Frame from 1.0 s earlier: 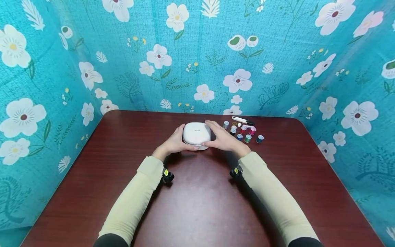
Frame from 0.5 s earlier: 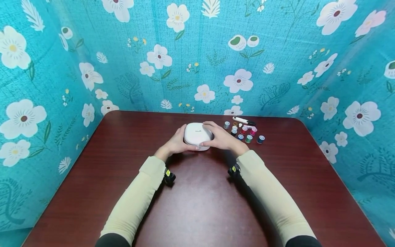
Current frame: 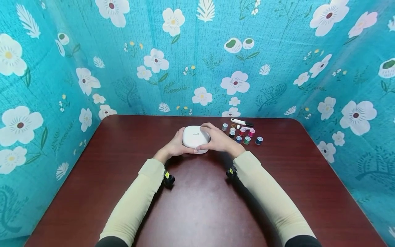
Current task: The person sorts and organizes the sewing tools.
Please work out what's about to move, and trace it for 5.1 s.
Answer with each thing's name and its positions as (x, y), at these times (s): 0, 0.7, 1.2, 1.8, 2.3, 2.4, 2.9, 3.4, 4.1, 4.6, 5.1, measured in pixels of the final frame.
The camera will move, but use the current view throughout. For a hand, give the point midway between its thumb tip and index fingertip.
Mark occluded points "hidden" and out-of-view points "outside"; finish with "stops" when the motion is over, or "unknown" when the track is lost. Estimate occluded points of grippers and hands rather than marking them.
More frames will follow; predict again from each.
right hand: (201, 138) (201, 138) (201, 139) (201, 138) (201, 138) (201, 138) (201, 136) (202, 134) (202, 132) stops

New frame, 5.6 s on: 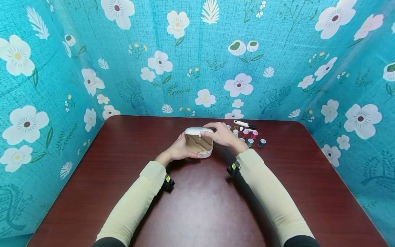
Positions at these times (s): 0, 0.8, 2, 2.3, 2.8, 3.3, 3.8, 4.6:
right hand: (205, 130) (205, 127) (213, 115) (214, 116) (214, 117) (215, 120) (210, 129) (202, 143)

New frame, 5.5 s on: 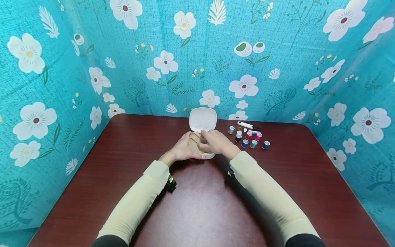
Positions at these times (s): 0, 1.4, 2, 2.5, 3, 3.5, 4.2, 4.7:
tan insert tray: (200, 143) (200, 143) (201, 142) (206, 141) (210, 142) (214, 140) (220, 141) (224, 142)
right hand: (204, 142) (205, 142) (207, 141) (211, 140) (214, 140) (218, 139) (224, 141) (227, 142)

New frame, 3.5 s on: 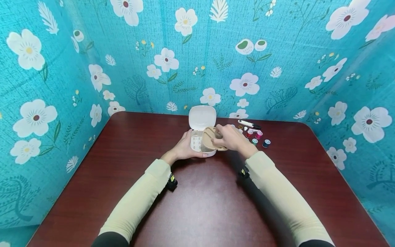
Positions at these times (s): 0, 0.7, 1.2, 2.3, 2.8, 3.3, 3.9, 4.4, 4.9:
tan insert tray: (215, 139) (221, 140) (224, 141) (229, 148) (230, 152) (231, 158) (225, 169) stops
right hand: (219, 138) (224, 139) (228, 140) (231, 148) (232, 151) (234, 158) (228, 168) (225, 170) (226, 171)

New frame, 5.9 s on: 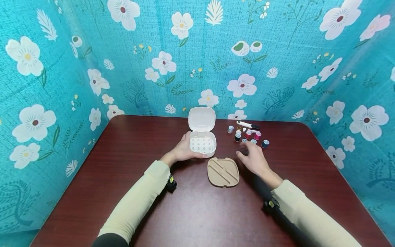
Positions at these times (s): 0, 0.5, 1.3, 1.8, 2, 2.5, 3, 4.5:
blue thread spool: (244, 141) (244, 141) (242, 143) (239, 144) (238, 144) (233, 145) (226, 142) (208, 136)
right hand: (242, 148) (248, 148) (246, 143) (243, 143) (242, 142) (237, 142) (230, 138) (212, 133)

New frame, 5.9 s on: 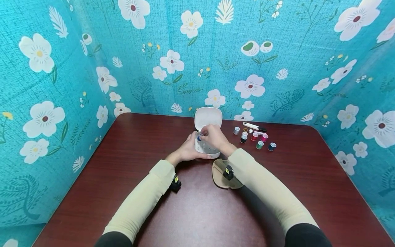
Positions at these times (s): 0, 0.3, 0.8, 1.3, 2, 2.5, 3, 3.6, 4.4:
right hand: (203, 135) (203, 136) (202, 136) (203, 137) (208, 138) (214, 140) (219, 141) (221, 142) (226, 143)

